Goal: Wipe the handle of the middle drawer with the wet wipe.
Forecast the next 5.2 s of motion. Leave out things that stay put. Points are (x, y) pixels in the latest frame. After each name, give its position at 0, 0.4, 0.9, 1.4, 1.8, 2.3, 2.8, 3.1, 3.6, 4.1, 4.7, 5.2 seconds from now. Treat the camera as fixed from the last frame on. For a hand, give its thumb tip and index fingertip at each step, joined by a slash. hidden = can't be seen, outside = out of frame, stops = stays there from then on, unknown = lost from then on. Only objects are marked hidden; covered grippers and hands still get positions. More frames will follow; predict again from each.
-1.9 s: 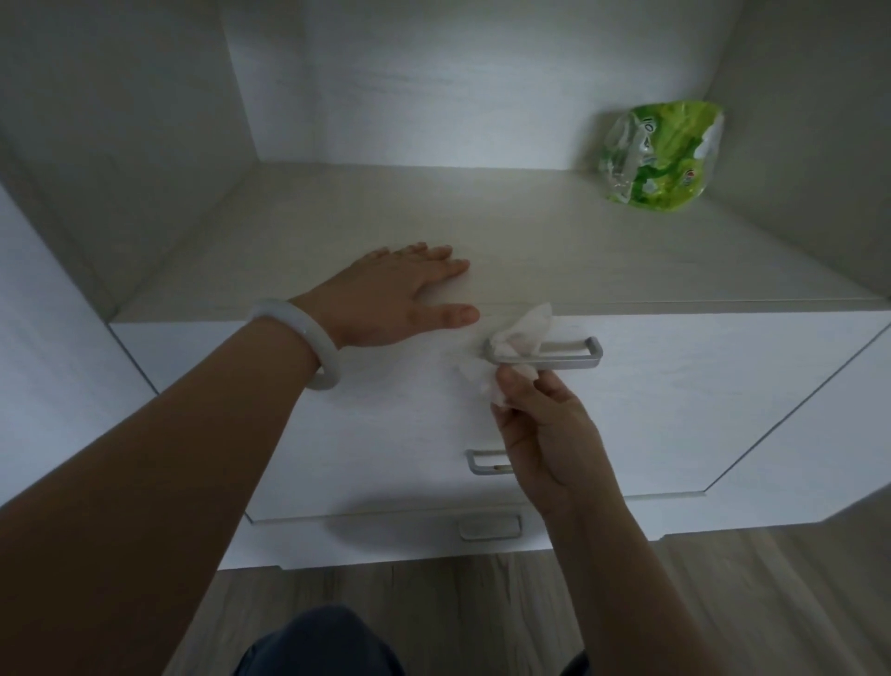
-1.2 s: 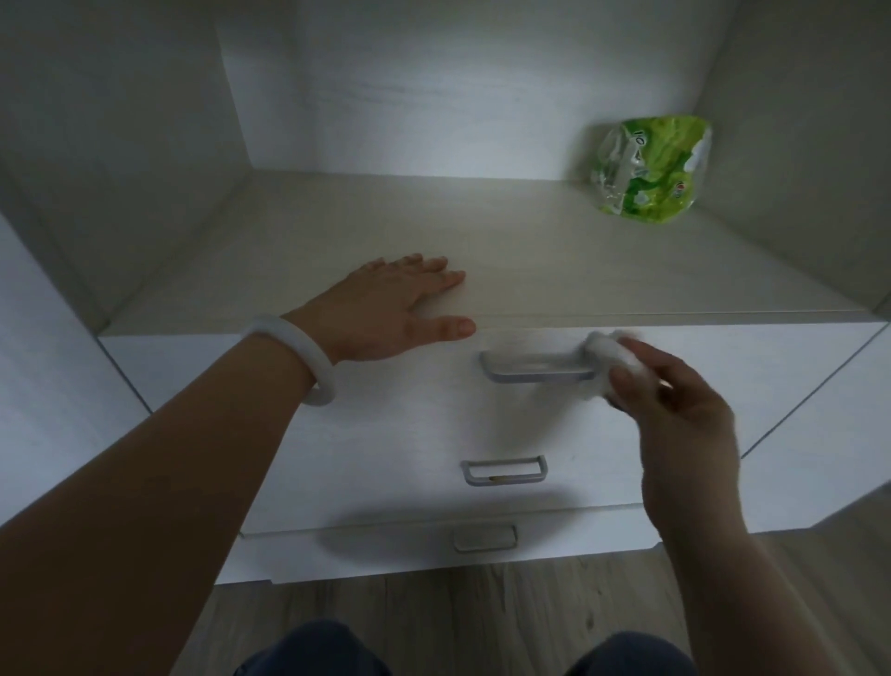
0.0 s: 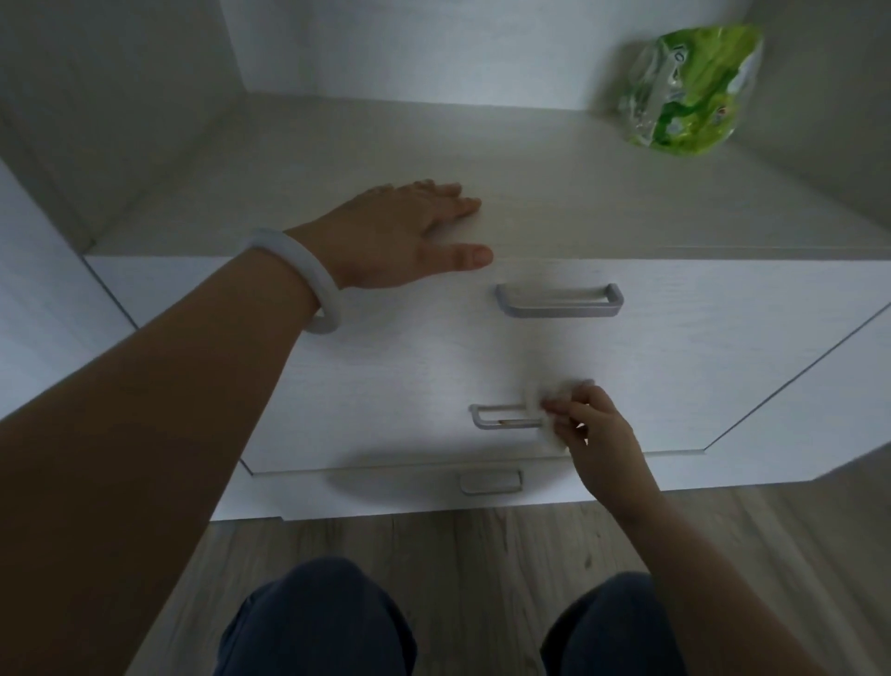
white wet wipe: (548, 413) (552, 406) (484, 420) (529, 405) (530, 409) (535, 408) (583, 412) (542, 428) (533, 421) (541, 418) (496, 422) (474, 424)
right hand: (560, 422)/(547, 404) (558, 425)/(551, 407) (482, 411)/(484, 404) (523, 434)/(524, 428) (528, 434)/(529, 426) (539, 432)/(531, 425) (577, 430)/(579, 431) (558, 411)/(548, 416) (529, 424)/(526, 426) (543, 422)/(547, 422) (481, 428)/(485, 424) (474, 424)/(473, 418)

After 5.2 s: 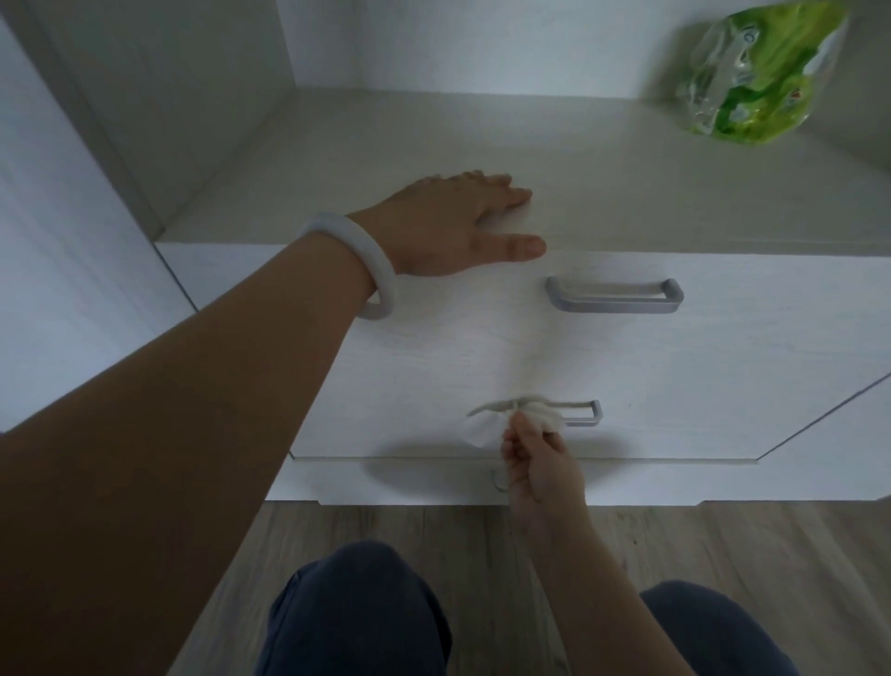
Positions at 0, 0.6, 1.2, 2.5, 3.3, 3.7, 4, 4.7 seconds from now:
white wet wipe: (512, 420) (513, 421) (603, 416) (553, 411) (534, 429) (574, 432) (506, 440) (543, 414)
right hand: (513, 419)/(511, 414) (515, 426)/(515, 422) (612, 427)/(607, 412) (555, 414)/(553, 419) (547, 413)/(545, 417) (603, 410)/(597, 420) (525, 398)/(517, 409) (547, 421)/(539, 418)

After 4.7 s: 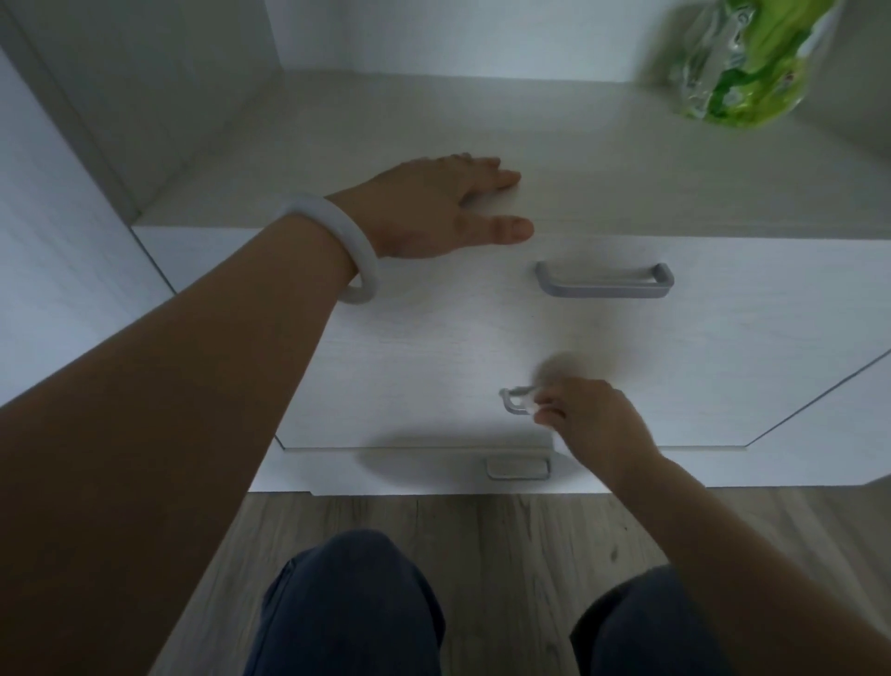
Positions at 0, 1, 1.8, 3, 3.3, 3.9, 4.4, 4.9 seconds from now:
white wet wipe: (535, 401) (593, 401) (587, 414) (527, 410) (512, 413) (537, 406) (592, 401) (566, 403)
right hand: (539, 409)/(531, 406) (598, 413)/(596, 413) (594, 400)/(600, 406) (517, 428)/(516, 406) (507, 426)/(506, 402) (537, 428)/(531, 399) (585, 396)/(584, 416) (558, 405)/(566, 396)

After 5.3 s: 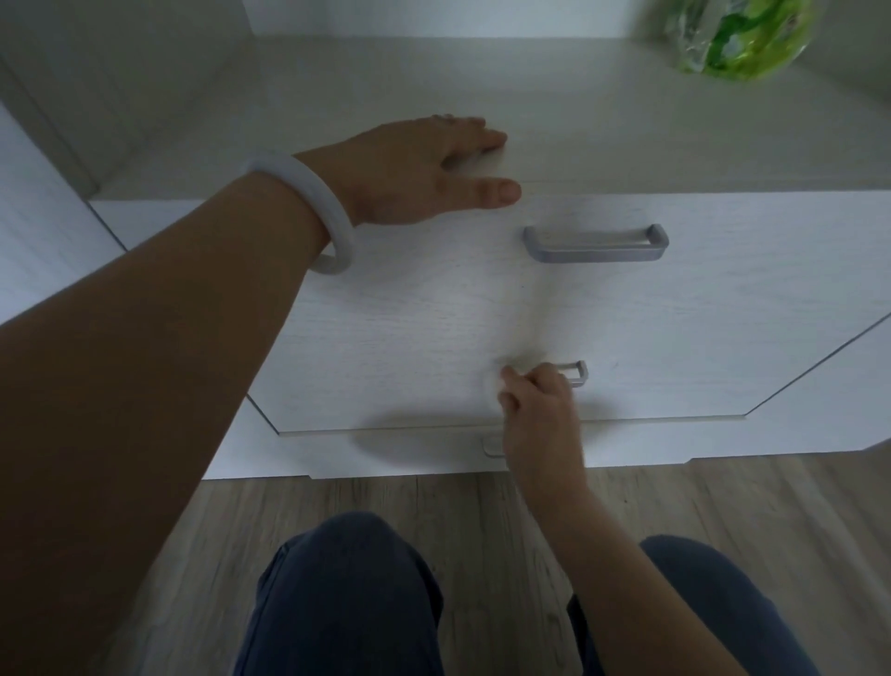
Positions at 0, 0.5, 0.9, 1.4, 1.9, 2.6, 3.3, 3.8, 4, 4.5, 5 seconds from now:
white wet wipe: (498, 381) (500, 374) (541, 375) (594, 377) (567, 385) (496, 387) (551, 458) (537, 451) (517, 453) (483, 468) (526, 471)
white drawer with metal handle: (493, 447) (493, 447) (493, 447) (493, 447) (493, 447) (493, 447) (493, 447) (509, 440) (499, 444) (499, 449) (500, 460)
left hand: (515, 186)/(504, 127) (515, 189)/(506, 126) (514, 189)/(504, 127) (514, 188)/(504, 126) (517, 189)/(505, 127) (514, 189)/(506, 126) (508, 231)/(494, 146) (513, 224)/(490, 145) (515, 226)/(492, 142) (515, 230)/(494, 145) (504, 381)/(515, 332)
right hand: (510, 389)/(510, 368) (504, 388)/(502, 384) (493, 386)/(499, 377) (609, 379)/(604, 376) (582, 391)/(581, 378) (507, 393)/(502, 378) (575, 450)/(576, 447) (552, 454)/(546, 443) (527, 455)/(518, 442) (489, 459)/(490, 444) (537, 465)/(543, 461)

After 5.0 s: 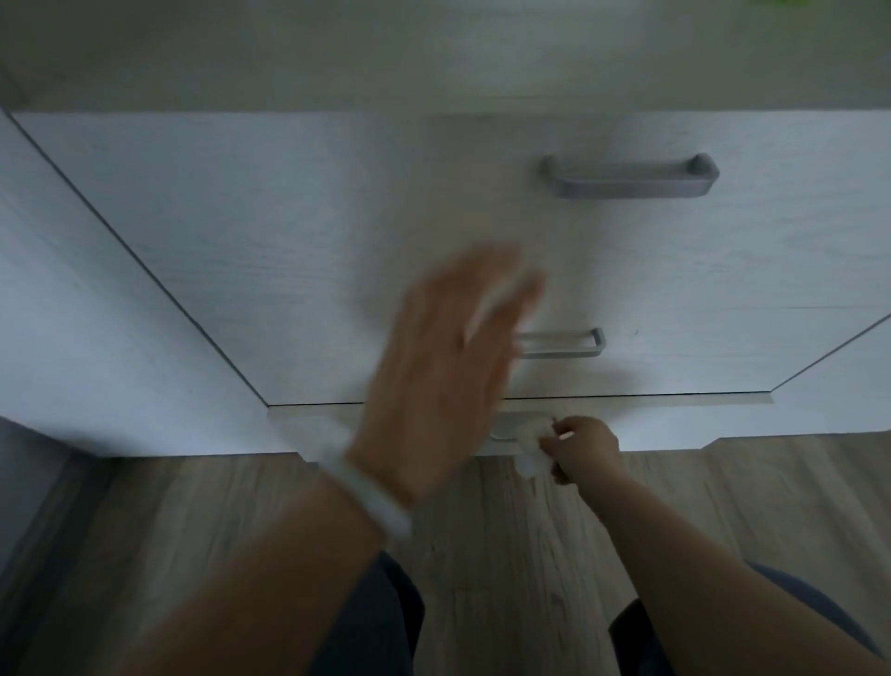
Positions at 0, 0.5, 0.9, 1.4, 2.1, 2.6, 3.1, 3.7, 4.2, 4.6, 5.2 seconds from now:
white wet wipe: (533, 447) (548, 443) (546, 434) (539, 419) (564, 423) (529, 423) (550, 421) (522, 420) (502, 420) (525, 419) (553, 418)
white drawer with metal handle: (512, 426) (520, 428) (512, 426) (499, 415) (515, 419) (505, 420) (513, 426) (503, 419) (539, 419) (509, 420) (520, 418)
left hand: (515, 342)/(529, 285) (501, 407)/(455, 423) (483, 401)/(425, 433) (457, 418)/(412, 400) (488, 445)/(472, 391) (472, 415)/(457, 401) (455, 361)/(426, 389) (497, 354)/(491, 338) (522, 352)/(536, 339) (514, 352)/(534, 338) (503, 375)/(518, 360)
right hand: (545, 441)/(551, 437) (550, 447)/(562, 444) (555, 432)/(545, 447) (526, 421)/(528, 420) (552, 423)/(556, 417) (518, 425)/(517, 422) (543, 416)/(540, 422) (526, 413)/(515, 429) (505, 426)/(495, 429) (524, 419)/(512, 426) (546, 419)/(545, 420)

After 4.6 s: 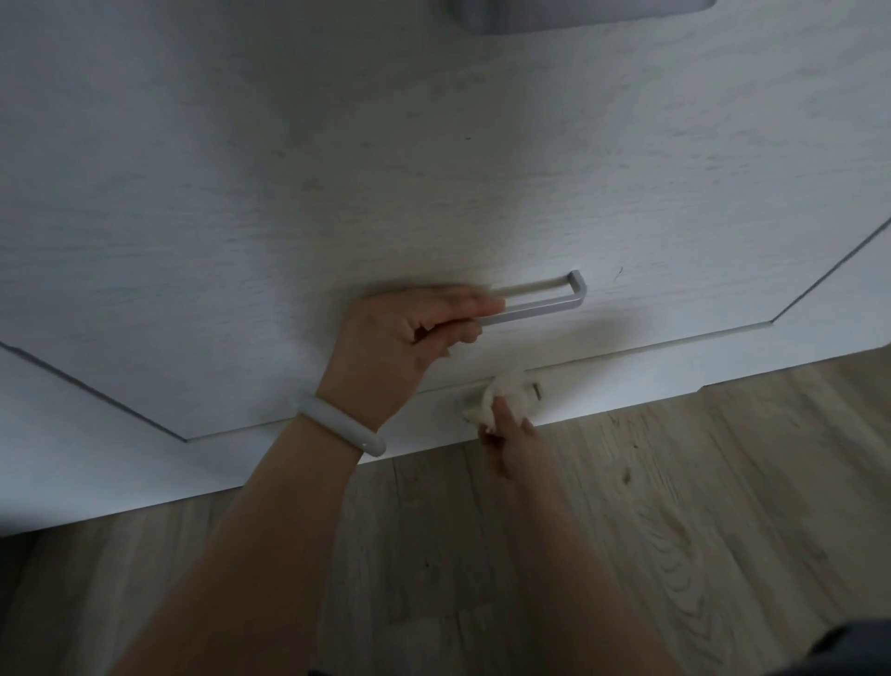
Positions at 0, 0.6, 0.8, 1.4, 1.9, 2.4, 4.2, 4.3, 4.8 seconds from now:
white wet wipe: (505, 401) (537, 394) (532, 398) (526, 397) (515, 405) (545, 404) (543, 398) (543, 396) (525, 407)
white drawer with metal handle: (480, 408) (496, 404) stops
left hand: (472, 319)/(495, 296) (463, 351)/(478, 328) (467, 427)/(469, 435) (465, 409)/(463, 407) stops
right hand: (504, 401)/(492, 412) (529, 397)/(528, 399) (526, 395)/(528, 400) (535, 391)/(526, 405) (523, 389)/(523, 408) (551, 391)/(575, 400) (561, 394)/(554, 378) (543, 395)/(533, 392) (526, 401)/(516, 409)

